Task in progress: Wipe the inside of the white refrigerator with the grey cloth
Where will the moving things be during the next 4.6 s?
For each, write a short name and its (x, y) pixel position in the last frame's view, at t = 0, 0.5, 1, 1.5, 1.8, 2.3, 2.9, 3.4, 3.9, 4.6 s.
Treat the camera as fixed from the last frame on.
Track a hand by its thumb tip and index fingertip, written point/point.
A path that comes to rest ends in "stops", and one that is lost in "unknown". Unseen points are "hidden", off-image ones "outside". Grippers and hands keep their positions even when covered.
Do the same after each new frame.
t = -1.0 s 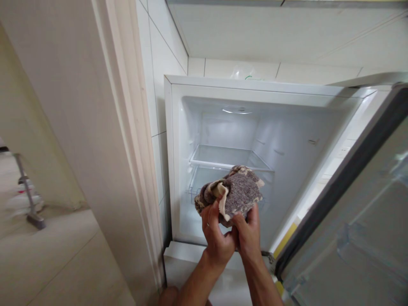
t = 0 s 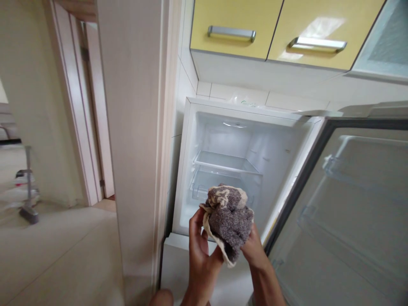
grey patterned cloth: (228, 221) (209, 213) (230, 192) (218, 164) (205, 144) (204, 131) (206, 131) (237, 137) (240, 144) (205, 148)
left hand: (226, 241)/(205, 209) (209, 222)/(193, 203) (209, 206)/(206, 191) (190, 167)/(176, 155) (188, 166)/(180, 160) (188, 166)/(180, 162) stops
right hand: (226, 231)/(230, 218) (207, 242)/(204, 215) (221, 202)/(231, 194) (219, 157)/(229, 149) (203, 141)/(215, 130) (201, 132)/(209, 126) (206, 134)/(208, 125) (237, 135)/(240, 130) (237, 144)/(246, 141) (201, 149)/(203, 146)

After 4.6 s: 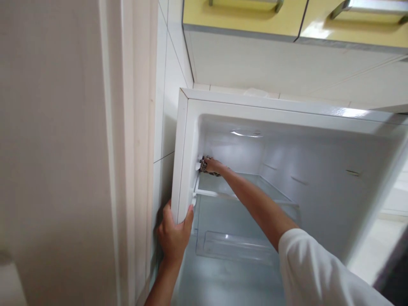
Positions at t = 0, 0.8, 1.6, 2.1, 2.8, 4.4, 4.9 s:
grey patterned cloth: (208, 166) (207, 195) (239, 173) (228, 173) (211, 173) (288, 168) (297, 149)
right hand: (203, 169)/(205, 163) (216, 199)/(200, 198) (241, 177)/(237, 171) unknown

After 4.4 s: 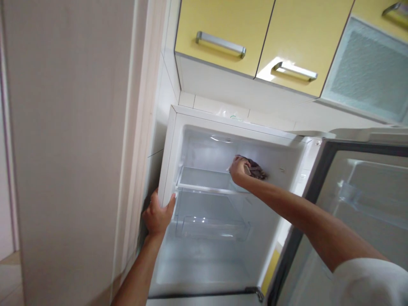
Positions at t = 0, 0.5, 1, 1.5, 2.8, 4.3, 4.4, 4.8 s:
grey patterned cloth: (249, 168) (256, 155) (237, 164) hidden (201, 146) (203, 164) (207, 169) (231, 201)
left hand: (172, 194)/(157, 192) (173, 194)/(157, 191) (172, 196)/(159, 191) (172, 195)/(159, 191) (169, 196)/(158, 190) (170, 197)/(158, 191) (170, 198)/(158, 191) (166, 212)/(160, 203)
right hand: (231, 168)/(236, 163) (242, 156)/(242, 153) (230, 160)/(228, 161) unknown

